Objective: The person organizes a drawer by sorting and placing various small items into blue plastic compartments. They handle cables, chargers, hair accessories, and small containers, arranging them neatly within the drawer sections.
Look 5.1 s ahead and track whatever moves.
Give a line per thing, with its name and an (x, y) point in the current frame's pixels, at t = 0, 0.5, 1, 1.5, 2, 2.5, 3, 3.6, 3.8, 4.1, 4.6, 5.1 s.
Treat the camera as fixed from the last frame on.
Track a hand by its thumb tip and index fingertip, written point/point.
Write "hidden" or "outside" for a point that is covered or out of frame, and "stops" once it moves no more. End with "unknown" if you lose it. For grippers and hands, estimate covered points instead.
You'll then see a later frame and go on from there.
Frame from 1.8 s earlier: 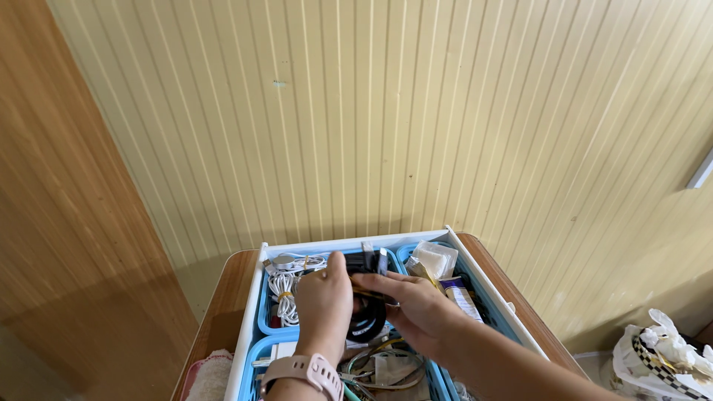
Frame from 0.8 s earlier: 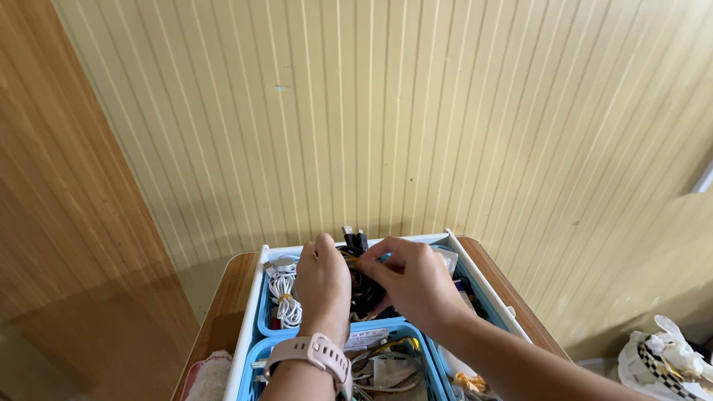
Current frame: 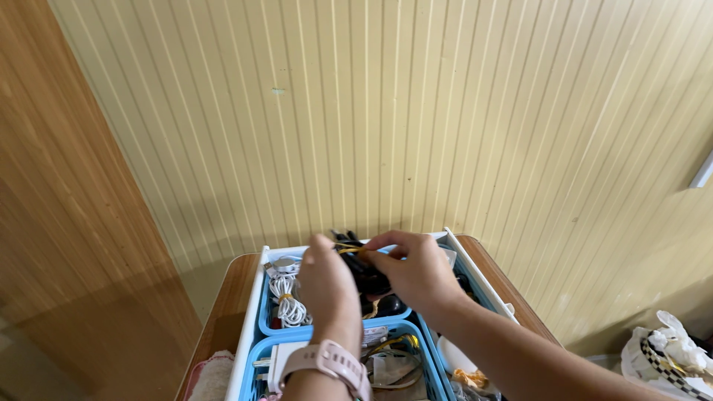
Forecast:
coiled black USB cable with yellow rubber band: (363, 266) (372, 271) (368, 271) (360, 285) (360, 285) (349, 281) (343, 278) (349, 286) stops
left hand: (323, 241)/(338, 253) (372, 267)/(354, 276) (347, 251)/(342, 262) (316, 274)/(319, 274) (359, 287)/(347, 296) (359, 298)/(325, 236) (354, 307)/(315, 247) (338, 288)/(318, 249) (338, 289)/(318, 251) (331, 274)/(309, 238) (311, 290)/(296, 258) (326, 302)/(325, 270)
right hand: (372, 257)/(369, 250) (384, 261)/(387, 257) (389, 267)/(391, 263) (377, 282)/(381, 277) (368, 279)/(367, 272) (353, 292)/(352, 272) (345, 279)/(350, 250) (346, 273)/(350, 245) (346, 273)/(352, 245) (367, 254)/(370, 237) (384, 296)/(387, 259) (338, 320)/(334, 276)

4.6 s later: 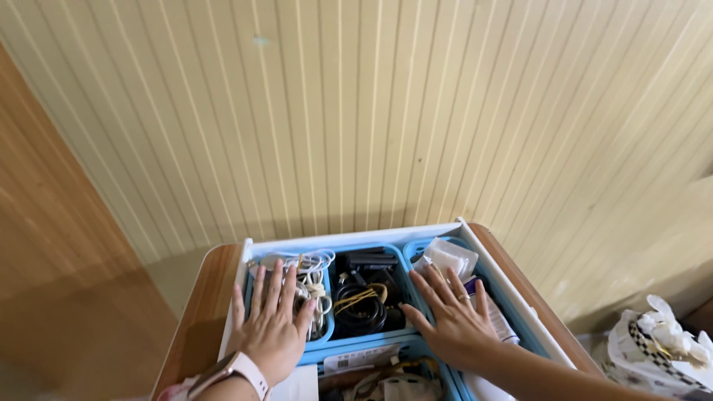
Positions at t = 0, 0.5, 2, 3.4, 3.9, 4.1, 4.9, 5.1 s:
left hand: (311, 300)/(290, 260) (332, 319)/(331, 278) outside/(197, 358) outside outside/(253, 369) outside/(265, 384) outside/(273, 386) outside/(272, 387)
right hand: (404, 305)/(411, 261) (349, 346)/(345, 292) (482, 323)/(480, 287) (578, 373)/(574, 358) (523, 392)/(518, 334) outside/(513, 337) outside/(519, 347) outside/(519, 346)

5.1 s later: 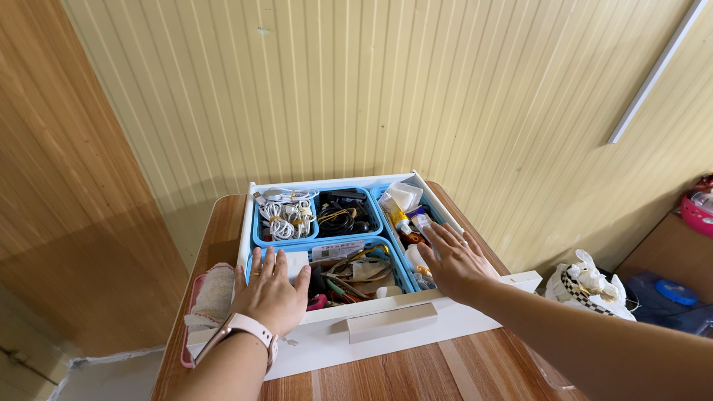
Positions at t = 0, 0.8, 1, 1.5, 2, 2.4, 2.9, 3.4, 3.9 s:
left hand: (307, 269)/(279, 248) (306, 270)/(277, 250) (305, 271)/(277, 251) (305, 272)/(277, 252) (305, 270)/(276, 250) (305, 270)/(276, 251) (260, 259)/(240, 246) (242, 289)/(242, 288) (242, 285)/(251, 292)
right hand: (421, 245)/(425, 225) (421, 247)/(424, 227) (420, 247)/(424, 226) (420, 246)/(423, 227) (420, 245)/(424, 225) (426, 243)/(427, 231) (501, 221)/(492, 223) (475, 251)/(471, 244) (473, 250)/(468, 242)

